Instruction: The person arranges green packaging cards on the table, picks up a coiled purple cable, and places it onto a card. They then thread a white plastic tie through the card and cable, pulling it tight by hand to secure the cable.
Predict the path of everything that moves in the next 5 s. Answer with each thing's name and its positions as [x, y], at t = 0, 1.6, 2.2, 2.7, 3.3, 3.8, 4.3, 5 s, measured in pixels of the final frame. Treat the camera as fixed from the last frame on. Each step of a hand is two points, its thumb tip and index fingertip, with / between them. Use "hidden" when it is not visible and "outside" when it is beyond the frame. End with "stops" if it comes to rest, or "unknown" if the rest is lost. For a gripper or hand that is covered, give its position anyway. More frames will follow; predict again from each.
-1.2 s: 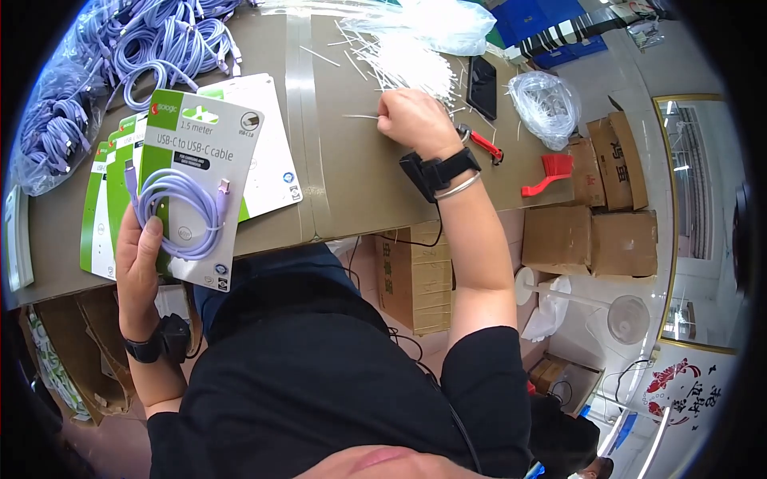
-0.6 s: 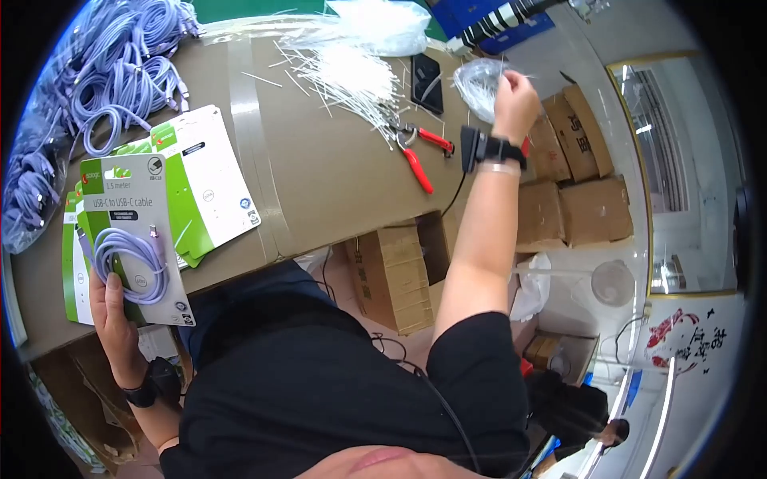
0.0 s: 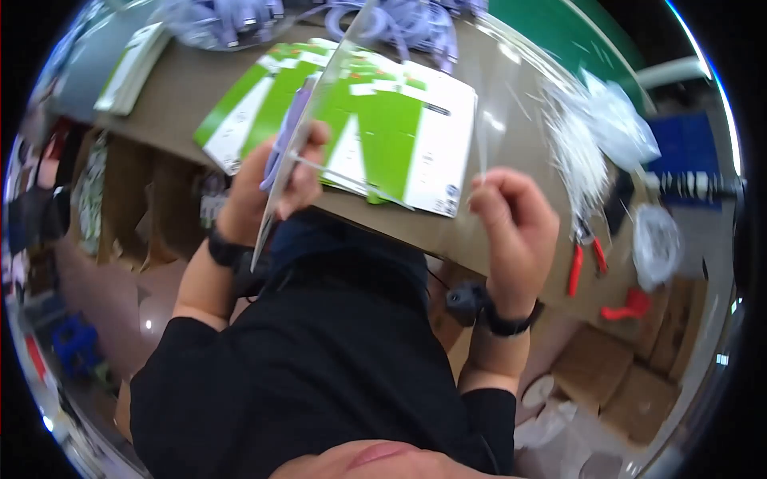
green and white packaging card: [300, 138] [307, 133] [422, 161] [457, 143] [460, 156] [456, 154] [454, 149] [455, 167]
coiled purple cable: [285, 134] [279, 135] [404, 167] [434, 153] [446, 167] [447, 165] [442, 162] [451, 177]
white zip tie: [483, 150] [370, 169] [397, 173] [447, 169] [453, 174] [441, 174] [435, 173] [437, 182]
left hand: [270, 135]/[329, 129] [283, 125]/[361, 141] [379, 153]/[397, 133] [413, 163]/[437, 132] [430, 165]/[428, 152] [426, 165]/[432, 153] [421, 165]/[437, 140] [425, 182]/[443, 155]
right hand: [489, 184]/[484, 177] [409, 200]/[414, 197] [464, 188]/[464, 169] [458, 181]/[454, 173] [455, 198]/[449, 191] [445, 196]/[443, 197] [438, 196]/[437, 199] [439, 200]/[438, 206]

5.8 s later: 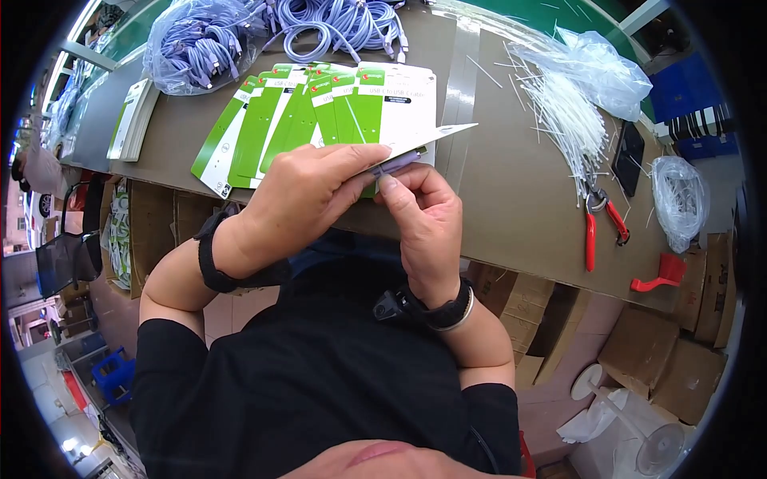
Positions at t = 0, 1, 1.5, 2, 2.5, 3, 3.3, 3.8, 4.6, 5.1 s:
green and white packaging card: [401, 150] [395, 200] [360, 191] [357, 197] [345, 197] [365, 214] [366, 212] [350, 197] [336, 200] [336, 200]
coiled purple cable: [395, 163] [400, 204] [360, 196] [356, 199] [341, 203] [368, 212] [366, 219] [344, 198] [332, 201] [333, 201]
white zip tie: [380, 171] [359, 171] [350, 171] [345, 173] [335, 171] [334, 172] [333, 172] [332, 172] stops
left hand: [366, 179]/[382, 149] [348, 205]/[378, 179] [348, 193]/[358, 155] [337, 186]/[353, 157] [331, 176]/[349, 161] [377, 195]/[391, 182] [362, 202]/[377, 202] [320, 191]/[319, 173] [327, 192]/[320, 168] [330, 237]/[319, 202]
right hand: [388, 182]/[386, 188] [369, 105]/[383, 96] [395, 163]/[415, 154] [382, 188]/[401, 184] [374, 180]/[375, 181] [393, 149]/[394, 145] [390, 155]/[393, 152] [374, 170]/[381, 161] [347, 178]/[362, 173] [349, 187]/[359, 173]

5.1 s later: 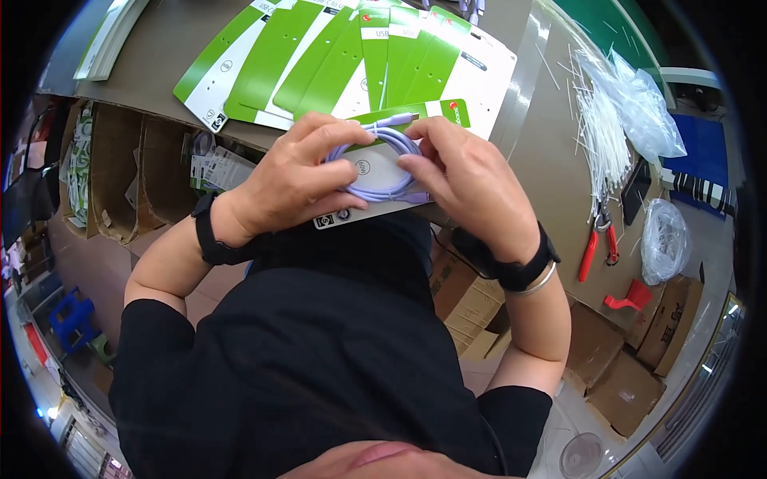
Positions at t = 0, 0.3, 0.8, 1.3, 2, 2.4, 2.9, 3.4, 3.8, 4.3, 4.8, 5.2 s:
green and white packaging card: [381, 164] [373, 162] [378, 163] [365, 164] [459, 119] [442, 110] [445, 135] [434, 127] [418, 119] [433, 94] [444, 142] [435, 143]
coiled purple cable: [376, 164] [366, 162] [373, 165] [362, 169] [428, 143] [422, 132] [423, 155] [412, 147] [412, 122] [419, 108] [422, 169] [414, 170]
white zip tie: [375, 129] [366, 133] [366, 133] [363, 131] [391, 109] [383, 96] [397, 112] [386, 105] [390, 84] [384, 73] [402, 127] [399, 130]
left hand: [358, 205]/[358, 163] [348, 161]/[350, 125] [349, 155]/[354, 127] [353, 140]/[358, 121] [410, 136]/[419, 99] [399, 126]/[412, 88] [404, 148]/[417, 99] [394, 134]/[415, 95] [401, 104]/[409, 93] [402, 98]/[415, 70] [393, 132]/[422, 117] [410, 154]/[425, 113]
right hand: [406, 155]/[418, 139] [405, 153]/[410, 145] [419, 154]/[425, 147] [395, 153]/[398, 149] [393, 186]/[494, 107] [476, 161]/[547, 102] [450, 143]/[460, 116] [387, 194]/[393, 177] [415, 172]/[402, 139] [418, 176]/[429, 142] [455, 139]/[462, 115] [441, 145]/[440, 121]

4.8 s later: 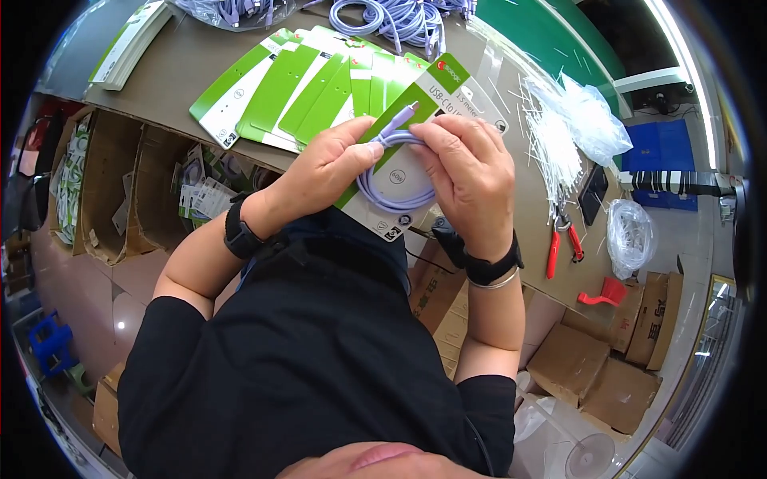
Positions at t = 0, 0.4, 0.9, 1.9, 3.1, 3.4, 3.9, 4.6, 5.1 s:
green and white packaging card: [413, 150] [407, 152] [413, 121] [418, 94] [387, 99] [352, 85] [357, 85] [352, 87] [362, 79]
coiled purple cable: [398, 170] [393, 172] [394, 139] [403, 115] [372, 112] [334, 98] [339, 95] [335, 101] [344, 90]
white zip tie: [383, 140] [381, 143] [371, 116] [371, 94] [350, 87] [311, 77] [320, 74] [313, 81] [326, 71]
left hand: [377, 143]/[396, 136] [389, 159]/[399, 133] [387, 146]/[387, 102] [376, 111]/[381, 83] [350, 108]/[356, 87] [310, 102]/[320, 81] [316, 96]/[326, 79] [311, 102]/[324, 85] [319, 90]/[343, 79]
right hand: [421, 146]/[424, 127] [411, 153]/[409, 133] [372, 178]/[428, 105] [516, 141]/[524, 121] [514, 110]/[516, 103] [603, 184]/[609, 178] [567, 196]/[571, 188] [565, 152]/[568, 148] [559, 176]/[561, 176]

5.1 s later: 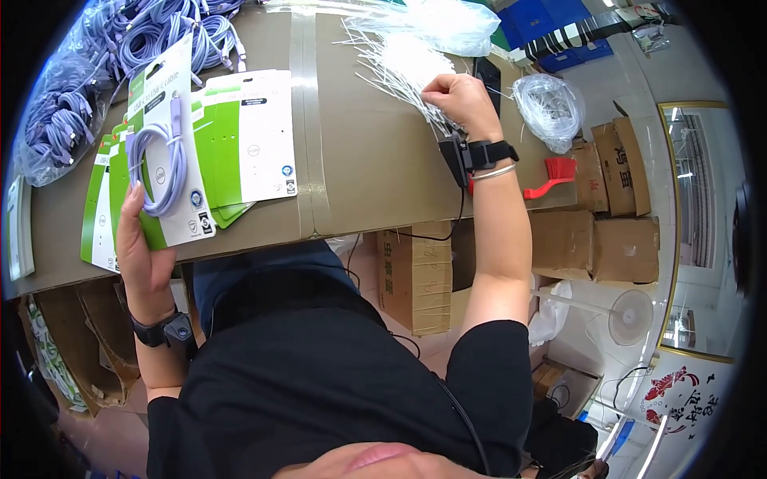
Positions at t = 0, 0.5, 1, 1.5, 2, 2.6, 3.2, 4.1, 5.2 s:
green and white packaging card: [165, 146] [144, 153] [140, 154] [194, 155] [174, 129] [205, 132] [278, 232] [178, 128] [209, 138]
coiled purple cable: [157, 168] [141, 172] [129, 166] [185, 156] [181, 152] [207, 163] [193, 164] [169, 165] [208, 168]
white zip tie: [133, 165] hidden hidden hidden [148, 169] hidden hidden [131, 178] [177, 167]
white zip tie: [479, 87] [282, 72] [185, 204] [154, 217] [193, 202] [214, 193] [224, 115] [212, 196] [215, 206]
left hand: [136, 188]/[154, 157] [127, 182]/[165, 168] [126, 183]/[157, 178] [155, 178]/[191, 161] [170, 185]/[164, 148] [198, 208]/[167, 181] [205, 226]/[187, 215] [149, 206]/[151, 161] [193, 186]/[192, 155]
right hand: [429, 94]/[431, 92] [311, 117]/[308, 117] [234, 202]/[234, 199] [215, 211]/[212, 205] [208, 220]/[201, 213] [229, 198]/[225, 201] [250, 216]/[234, 191] [222, 188]/[218, 163] [229, 147]/[218, 120]

